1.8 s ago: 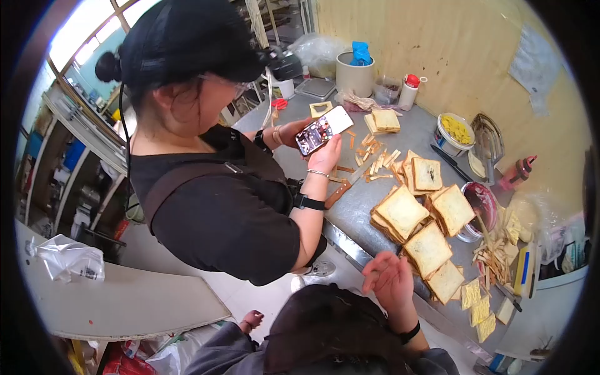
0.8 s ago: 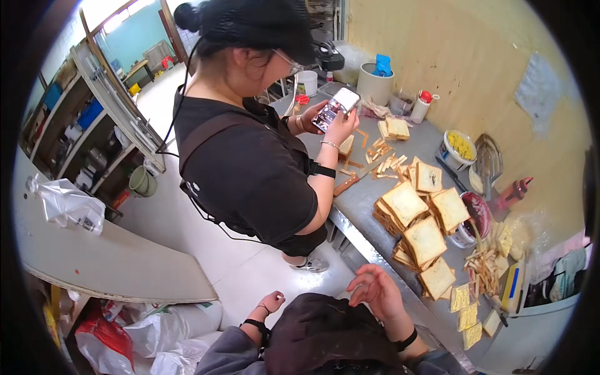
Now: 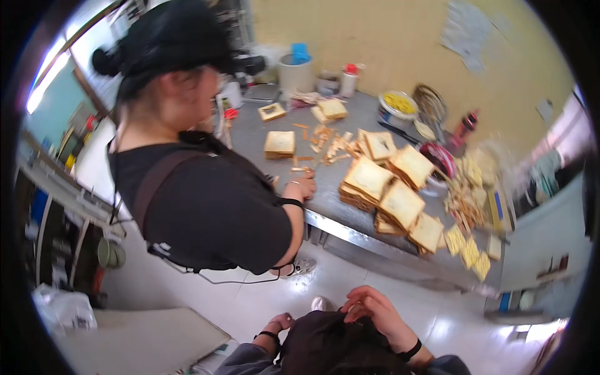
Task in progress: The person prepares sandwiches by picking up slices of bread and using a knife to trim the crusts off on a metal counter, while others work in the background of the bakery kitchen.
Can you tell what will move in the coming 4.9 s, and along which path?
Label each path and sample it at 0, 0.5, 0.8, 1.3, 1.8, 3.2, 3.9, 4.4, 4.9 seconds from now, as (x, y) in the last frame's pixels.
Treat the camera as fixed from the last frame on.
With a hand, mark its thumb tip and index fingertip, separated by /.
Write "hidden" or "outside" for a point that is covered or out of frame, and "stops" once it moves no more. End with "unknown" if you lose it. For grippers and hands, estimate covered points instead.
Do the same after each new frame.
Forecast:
long serrated knife with black handle: (488, 233) (488, 233) (488, 233) (488, 233) (488, 233) (495, 246) (493, 238) stops
left hand: (295, 321)/(291, 320) (320, 307)/(315, 303) (363, 307)/(359, 303) (464, 307)/(465, 302) (492, 278)/(492, 274) (509, 282)/(507, 275) (498, 244)/(494, 237) unknown
right hand: (365, 296)/(348, 296) (433, 323)/(438, 310) (466, 350)/(470, 343) (490, 335)/(492, 328) (513, 274)/(516, 265) (516, 268)/(514, 267) (514, 241)/(513, 243) stops

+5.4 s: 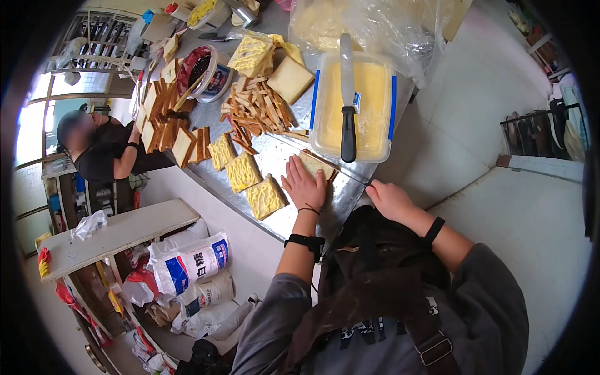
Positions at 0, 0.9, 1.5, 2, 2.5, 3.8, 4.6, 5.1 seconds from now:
long serrated knife with black handle: (323, 164) (333, 167) (326, 161) (328, 164) (326, 163) (346, 169) (321, 175) (330, 174)
white bread sandwich: (314, 172) (314, 171) (314, 171) (314, 170) hidden (325, 185) (310, 179) (313, 176)
right hand: (368, 189)/(376, 193) (376, 192)/(384, 198) (370, 190)/(379, 195) (374, 192)/(382, 197) (372, 191)/(380, 193) (394, 190)/(404, 200) (374, 189)/(387, 196) (381, 189)/(393, 192)

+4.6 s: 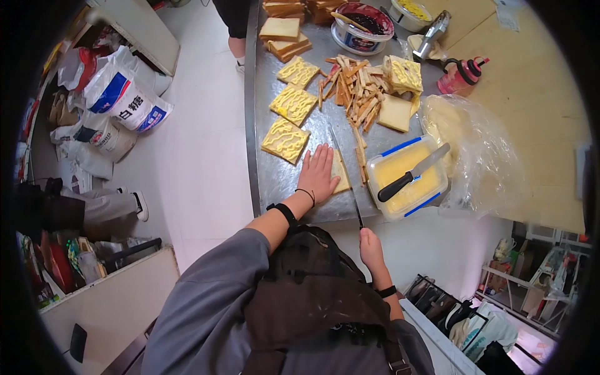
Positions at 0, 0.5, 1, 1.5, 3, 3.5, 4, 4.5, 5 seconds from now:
long serrated knife with black handle: (349, 183) (352, 188) (351, 188) (353, 200) (416, 170) (362, 165) (339, 169) (354, 203) (340, 214)
white bread sandwich: (330, 172) (332, 173) (331, 172) (330, 171) (390, 115) (396, 113) stops
right hand: (364, 228)/(362, 240) (367, 233)/(366, 241) (364, 230)/(363, 238) (362, 233)/(361, 243) (401, 237)/(389, 249) (369, 215)/(363, 227) (340, 225)/(335, 239) (322, 260)/(308, 271) (327, 250)/(315, 260)

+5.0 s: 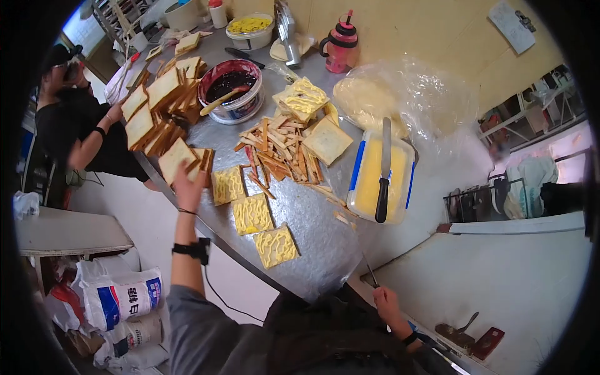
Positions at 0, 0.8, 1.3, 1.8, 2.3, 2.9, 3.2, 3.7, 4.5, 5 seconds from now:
long serrated knife with black handle: (362, 255) (399, 180) (382, 202) (366, 236) (360, 235) (355, 234) (339, 226) (350, 230) (347, 230) (344, 229)
white bread sandwich: (328, 141) (335, 141) (355, 234) (346, 249) (339, 240) stops
left hand: (202, 174)/(187, 161) (329, 148)/(315, 137) (346, 238)/(335, 220) (345, 250)/(331, 230) (349, 249)/(326, 225) (345, 245)/(333, 228) stops
right hand: (378, 287)/(376, 298) (421, 240)/(414, 248) (415, 239)/(413, 242) (398, 253)/(399, 252) (388, 254)/(392, 254) (389, 254)/(394, 253) (377, 247)/(382, 247) (386, 252)/(389, 252) (384, 252)/(387, 253) (381, 250)/(386, 250)

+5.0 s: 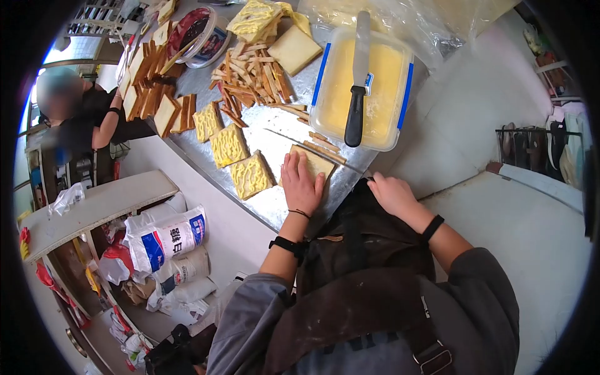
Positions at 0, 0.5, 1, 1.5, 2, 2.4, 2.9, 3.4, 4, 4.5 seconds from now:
long serrated knife with black handle: (321, 155) (323, 153) (316, 156) (315, 153) (331, 164) (325, 161) (329, 156) (332, 150) (351, 107) (395, 96)
white bread sandwich: (309, 169) (309, 170) (308, 170) (308, 171) (310, 168) (309, 169) (307, 172) (315, 184) (295, 159) (295, 52)
right hand: (371, 184)/(381, 185) (366, 187)/(376, 189) (365, 187)/(377, 189) (361, 186)/(372, 188) (376, 196)/(386, 198) (371, 193)/(382, 195) (374, 184)/(385, 187) (384, 182)/(393, 185) (414, 181)/(415, 181) (434, 188)/(435, 199)

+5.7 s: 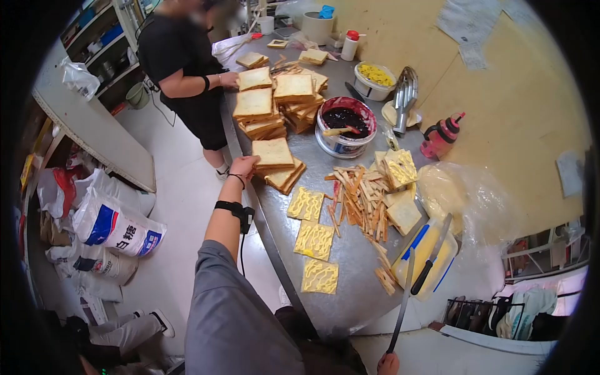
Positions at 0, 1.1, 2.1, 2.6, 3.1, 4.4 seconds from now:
long serrated knife with black handle: (405, 300) (395, 280) (388, 298) (388, 293) (385, 292) (385, 280)
white bread sandwich with crusts: (273, 155) (369, 298) hidden hidden hidden (373, 294)
left hand: (260, 157)/(256, 161) (358, 312)/(352, 301) unknown
right hand: (389, 355)/(382, 362) (407, 307)/(407, 307) (403, 321)/(402, 324) (406, 321)/(407, 325) (403, 320)/(404, 323) (400, 308)/(399, 312)

